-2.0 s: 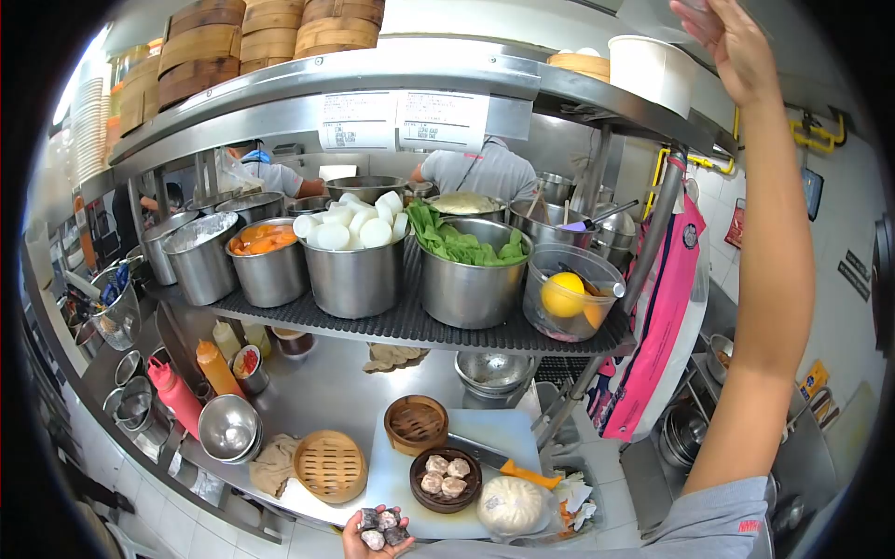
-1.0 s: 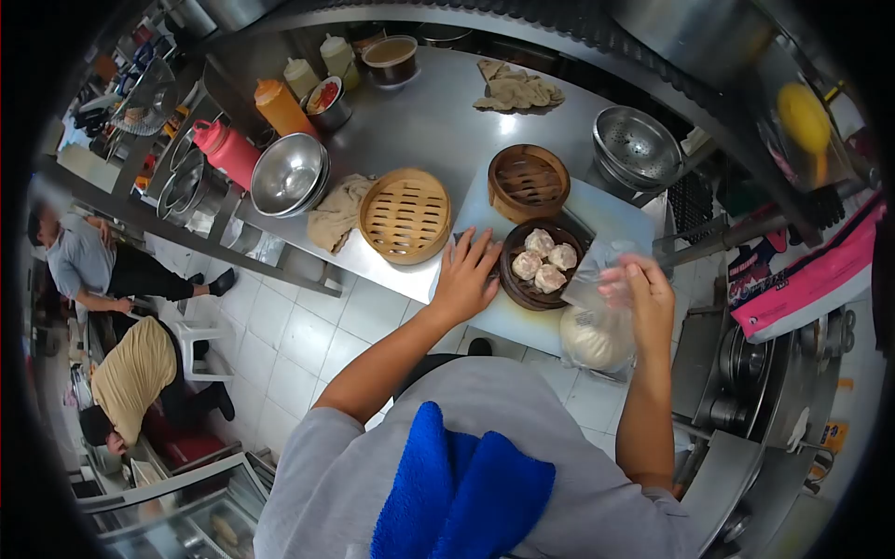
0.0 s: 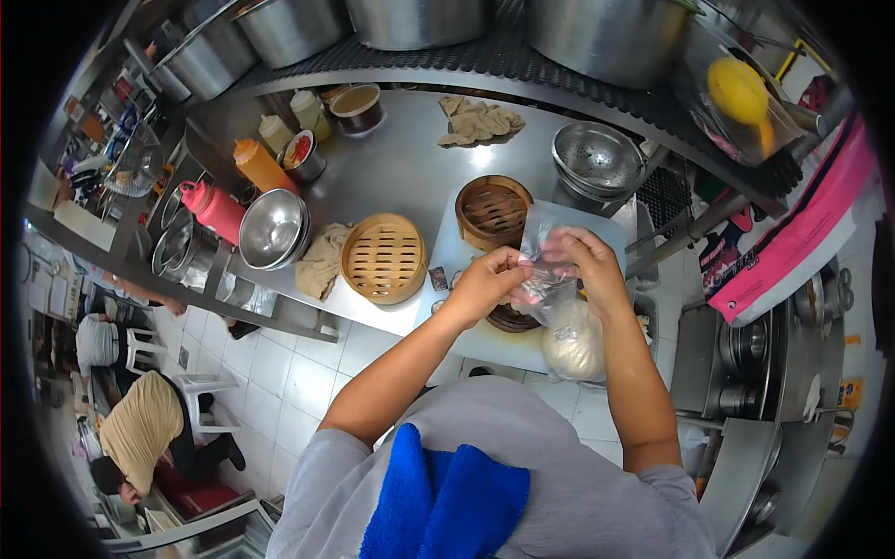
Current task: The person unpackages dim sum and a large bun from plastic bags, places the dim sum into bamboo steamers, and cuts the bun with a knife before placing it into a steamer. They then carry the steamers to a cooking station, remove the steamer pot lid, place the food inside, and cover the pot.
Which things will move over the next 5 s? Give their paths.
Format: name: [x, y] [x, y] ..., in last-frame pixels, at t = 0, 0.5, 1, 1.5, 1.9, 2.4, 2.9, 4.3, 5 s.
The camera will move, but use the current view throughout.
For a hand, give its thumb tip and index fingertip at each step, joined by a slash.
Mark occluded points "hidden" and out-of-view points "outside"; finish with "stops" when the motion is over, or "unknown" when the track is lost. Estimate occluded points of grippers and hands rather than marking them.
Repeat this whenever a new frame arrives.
clear plastic liner sheet: [543, 263] [539, 276] [538, 252] [469, 241] [459, 296] [466, 308] [549, 288] [371, 330] [454, 166]
knife with orange handle: [579, 279] [579, 279] [596, 276] [604, 288] [589, 276] stops
left hand: [530, 271]/[533, 264] [513, 262]/[524, 258] [508, 239]/[520, 238] [440, 235]/[448, 224] [436, 291]/[443, 272] [421, 303]/[420, 282] [532, 298]/[543, 266] [365, 325]/[371, 327] [447, 169]/[443, 165]
right hand: [564, 239]/[554, 232] [621, 315]/[622, 295] [625, 318]/[630, 306] [630, 339]/[643, 322] [612, 305]/[615, 292] [509, 294]/[507, 293] [577, 275]/[574, 273] unknown

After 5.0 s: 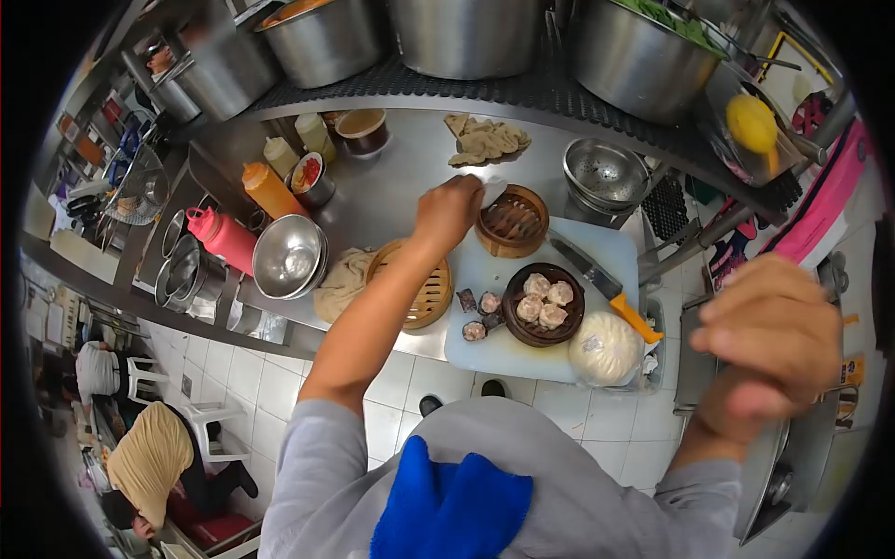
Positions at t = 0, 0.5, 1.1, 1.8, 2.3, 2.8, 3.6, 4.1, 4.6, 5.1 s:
clear plastic liner sheet: [488, 191] [523, 219] [518, 211] [515, 217] [515, 217] [515, 217] [515, 217] [515, 217] hidden hidden
seaweed-wrapped dumpling: [467, 300] [467, 300] [467, 300] [467, 300] [466, 291] [507, 201] stops
seaweed-wrapped dumpling: [489, 302] [489, 302] [489, 302] [489, 302] [483, 290] [529, 203] stops
seaweed-wrapped dumpling: [474, 331] [474, 331] [474, 331] [474, 331] [474, 331] [474, 331] [474, 331] [471, 296] [507, 224] [502, 220]
seaweed-wrapped dumpling: [492, 320] [492, 320] [492, 320] [492, 320] [492, 320] [492, 320] [492, 320] [504, 258] [531, 220] [521, 223]
left hand: [479, 194]/[474, 190] [512, 222]/[505, 217] [515, 229]/[506, 222] [462, 301]/[469, 273] [463, 299]/[469, 276] [503, 214]/[509, 190] [475, 306]/[473, 283] [473, 306]/[468, 285] [508, 234]/[506, 210] [500, 234]/[495, 213]
right hand: [736, 410]/[725, 318] [615, 288]/[608, 283] [525, 227]/[522, 217] [506, 259]/[504, 246] [486, 299]/[486, 273] [530, 214]/[529, 192] [511, 305]/[500, 284] [517, 261]/[507, 247] [526, 230]/[532, 204] [528, 236]/[536, 214]

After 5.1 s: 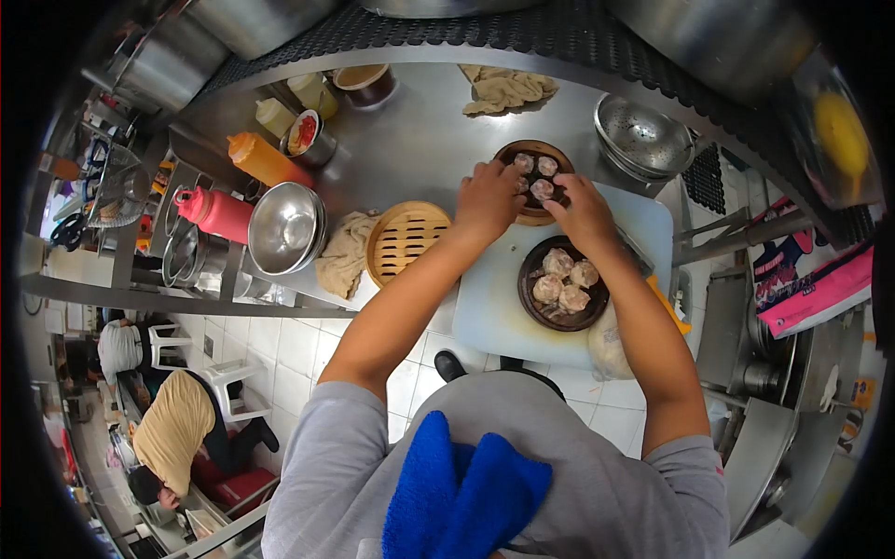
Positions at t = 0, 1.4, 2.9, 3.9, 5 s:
knife with orange handle: [640, 263] [640, 263] [676, 305] [663, 302] [669, 336]
large white bun: [610, 345] [621, 331] [625, 334] [628, 338] [620, 334]
clear plastic bag: [610, 349] [621, 335] [625, 338] [626, 339] [622, 328]
left hand: [517, 202]/[511, 177] [584, 372]/[571, 348] [606, 367]/[595, 338] [617, 360]/[608, 353] [638, 311]/[631, 316]
right hand: [550, 206]/[561, 180] [659, 335]/[663, 319] [673, 360]/[673, 352] [659, 354]/[656, 345] [676, 375]/[680, 336]

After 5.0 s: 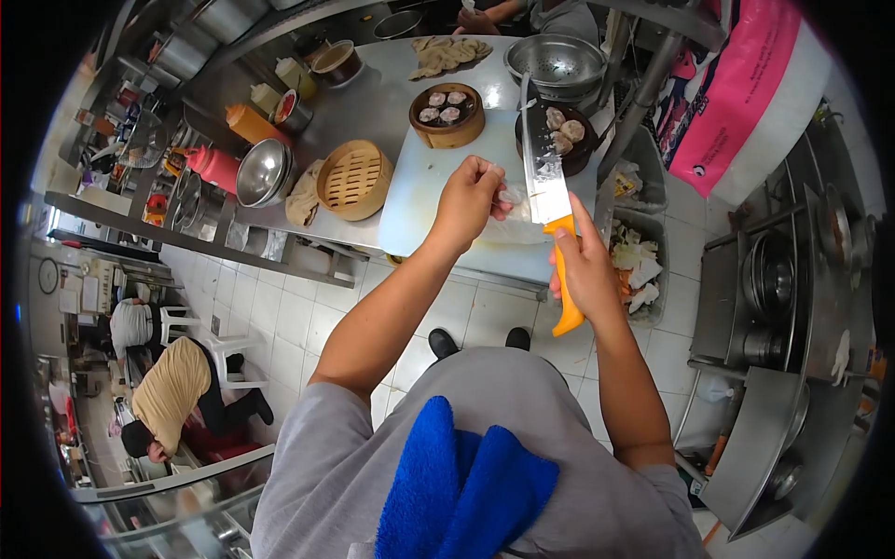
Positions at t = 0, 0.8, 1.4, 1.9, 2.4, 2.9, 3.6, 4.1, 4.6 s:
knife with orange handle: [551, 198] [560, 295] [550, 301] [560, 224] [487, 199] stops
large white bun: [515, 217] [501, 236] [491, 235] [473, 228] [477, 240] [475, 244] [465, 229] [453, 226] [473, 221]
clear plastic bag: [515, 210] [497, 229] [487, 229] [470, 229] [473, 232] [464, 238] [459, 230] [451, 227] [472, 219]
left hand: [500, 168]/[499, 178] [489, 175]/[485, 184] [475, 178]/[471, 188] [425, 185]/[426, 191] [443, 180]/[445, 184] [413, 198]/[418, 200] [398, 186]/[405, 188] [392, 189]/[398, 191] [461, 214]/[448, 186]
right hand: [562, 233]/[567, 199] [593, 341]/[588, 295] [588, 340]/[580, 297] [589, 273]/[583, 240] [471, 243]/[474, 193] [464, 259]/[462, 212] [478, 246]/[463, 233] [475, 205]/[468, 199] [469, 185]/[463, 173]

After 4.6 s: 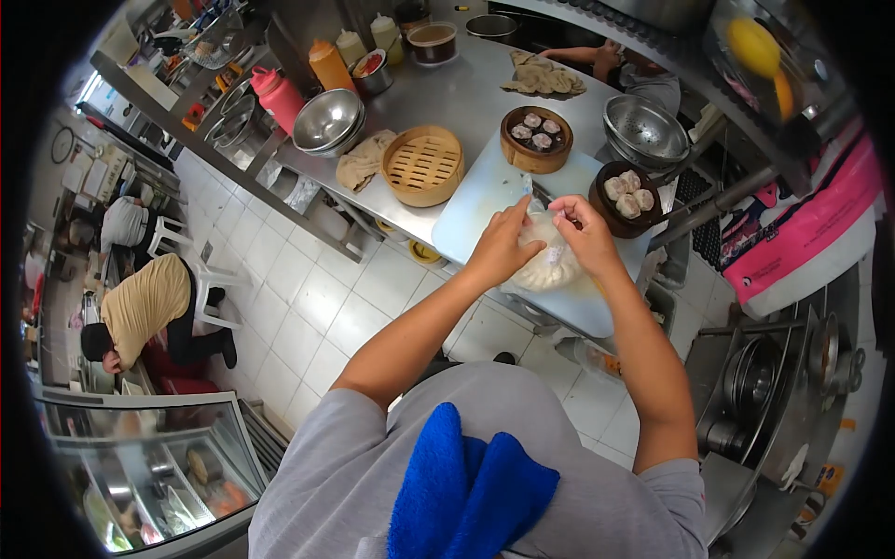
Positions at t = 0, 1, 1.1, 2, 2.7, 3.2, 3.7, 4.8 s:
large white bun: [545, 254] [538, 273] [536, 271] [495, 233] [513, 258] [520, 258] [489, 237] [438, 267]
clear plastic bag: [545, 252] [540, 268] [538, 265] [492, 227] [514, 252] [530, 254] [503, 232] [441, 257]
left hand: [537, 243]/[533, 213] [540, 267]/[537, 253] [540, 264]/[538, 254] [529, 233]/[515, 242] [532, 250]/[524, 250] [495, 277]/[486, 285] [440, 241]/[441, 236] [426, 262]/[434, 252]
right hand: [555, 220]/[553, 207] [551, 247]/[554, 243] [549, 250]/[554, 240] [522, 242]/[530, 231] [530, 237]/[531, 218] [582, 204]/[587, 210] [566, 189]/[550, 204] [476, 244]/[466, 249]

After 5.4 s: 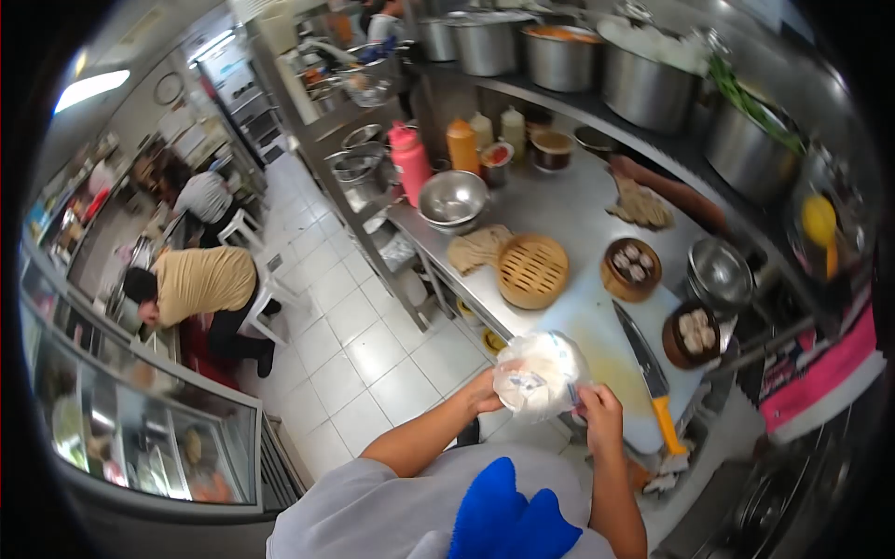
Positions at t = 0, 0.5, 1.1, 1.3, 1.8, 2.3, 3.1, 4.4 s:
knife with orange handle: [652, 375] [652, 375] [652, 375] [652, 375] [652, 375] [652, 375] [586, 357] [584, 411]
large white bun: [537, 375] [521, 406] [582, 339] [628, 334] [616, 349] [599, 359] [593, 343] [593, 343]
clear plastic bag: [540, 377] [636, 365] [711, 505] [670, 478] [720, 419] hidden hidden hidden
left hand: [518, 360]/[538, 359] [519, 390]/[541, 384] [570, 344]/[585, 305] [603, 340]/[631, 310] [582, 361]/[621, 343] [559, 385]/[592, 369] [597, 421]/[610, 370] [454, 289]/[449, 271]
right hand: [581, 389]/[576, 391] [709, 349]/[697, 362] [713, 503]/[713, 500] [690, 498]/[685, 493] [748, 409]/[746, 408] [731, 400]/[728, 397] [616, 402]/[631, 370] [597, 450]/[601, 445]

